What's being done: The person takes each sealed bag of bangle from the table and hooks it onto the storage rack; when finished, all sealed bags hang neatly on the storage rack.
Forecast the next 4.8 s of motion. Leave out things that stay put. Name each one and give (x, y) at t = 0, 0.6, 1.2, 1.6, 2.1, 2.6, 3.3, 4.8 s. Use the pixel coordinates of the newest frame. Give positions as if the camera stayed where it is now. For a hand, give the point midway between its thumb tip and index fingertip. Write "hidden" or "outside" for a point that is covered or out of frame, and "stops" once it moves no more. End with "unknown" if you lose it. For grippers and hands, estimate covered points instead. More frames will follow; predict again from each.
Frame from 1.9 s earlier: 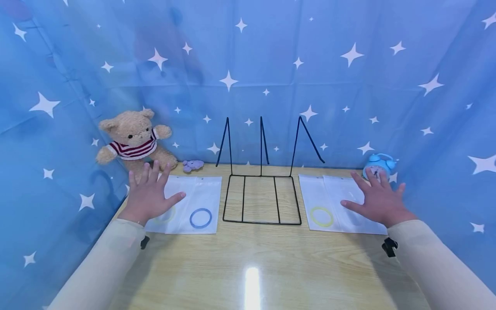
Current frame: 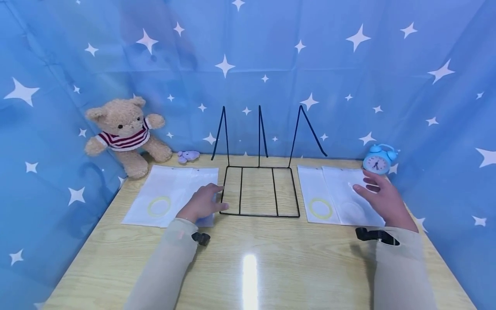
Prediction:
sealed bag with white bangle: (348, 196) (348, 196) (348, 196) (348, 196) (354, 196) (353, 195) (347, 183) (344, 176)
right hand: (365, 177) (374, 184) (380, 196) (384, 206) (387, 208) (383, 207) (378, 190) (373, 183)

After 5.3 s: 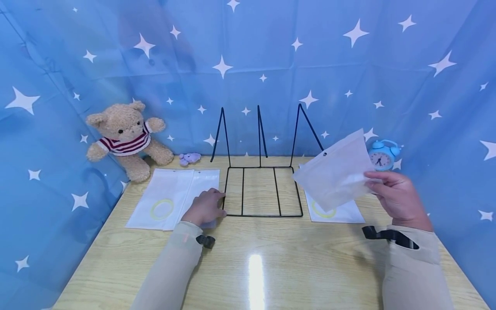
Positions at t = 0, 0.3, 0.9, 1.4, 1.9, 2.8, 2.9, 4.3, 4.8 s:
sealed bag with white bangle: (336, 171) (334, 169) (327, 164) (321, 167) (316, 159) (311, 149) (311, 149) (310, 144) (306, 142)
right hand: (372, 178) (371, 177) (361, 179) (349, 185) (347, 181) (343, 176) (343, 176) (338, 171) (339, 171)

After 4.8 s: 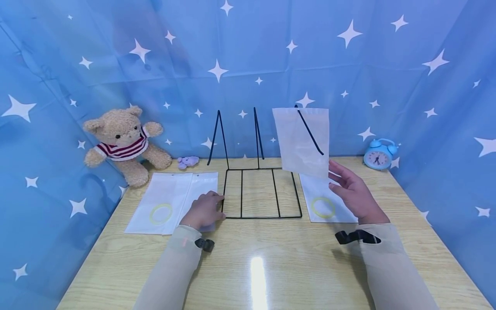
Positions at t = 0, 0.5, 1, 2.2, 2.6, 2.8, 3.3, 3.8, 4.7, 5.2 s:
sealed bag with yellow bangle: (325, 195) (325, 195) (325, 195) (325, 195) (325, 192) (323, 192) (322, 191) (326, 184) (345, 164) (353, 160)
right hand: (336, 171) (342, 174) (355, 190) (357, 205) (352, 206) (352, 205) (355, 198) (359, 189) (373, 176) (378, 175)

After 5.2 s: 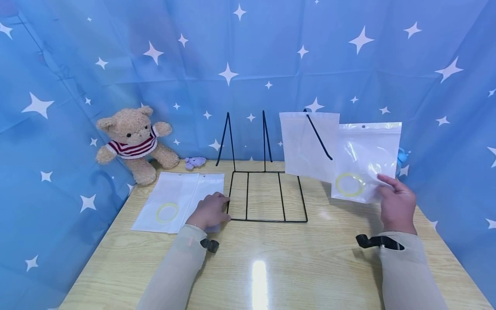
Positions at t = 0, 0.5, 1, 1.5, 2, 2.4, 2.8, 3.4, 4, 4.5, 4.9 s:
sealed bag with yellow bangle: (366, 162) (375, 160) (355, 164) (332, 169) (317, 175) (307, 179) (301, 180) (294, 185) (290, 183) (285, 183) (282, 184)
right hand: (386, 181) (391, 179) (378, 179) (362, 182) (349, 184) (340, 187) (334, 190) (332, 195) (325, 194) (319, 197) (314, 204)

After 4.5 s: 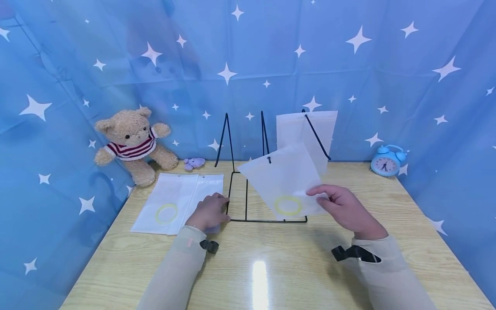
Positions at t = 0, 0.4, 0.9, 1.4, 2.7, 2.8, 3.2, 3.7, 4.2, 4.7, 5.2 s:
sealed bag with yellow bangle: (284, 183) (282, 184) (281, 183) (280, 179) (277, 180) (277, 180) (277, 178) (276, 170) (276, 162) (276, 152) (275, 148)
right hand: (318, 196) (313, 203) (313, 202) (313, 199) (308, 207) (306, 209) (304, 206) (306, 197) (307, 192) (308, 191) (309, 188)

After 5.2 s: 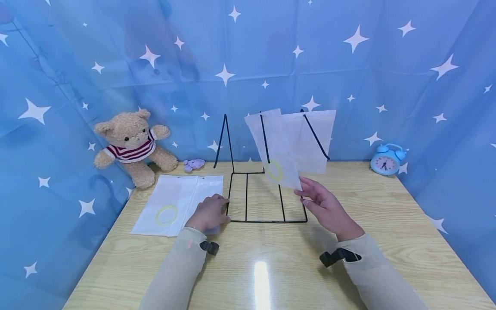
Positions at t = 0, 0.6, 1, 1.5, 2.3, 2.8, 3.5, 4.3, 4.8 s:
sealed bag with yellow bangle: (166, 205) (166, 205) (166, 205) (166, 205) (166, 205) (166, 205) (167, 205) (173, 201) (173, 194)
left hand: (236, 210) (236, 210) (236, 210) (225, 201) (156, 201) (153, 211) (153, 210) (158, 205) (156, 200)
right hand: (309, 188) (311, 190) (308, 207) stops

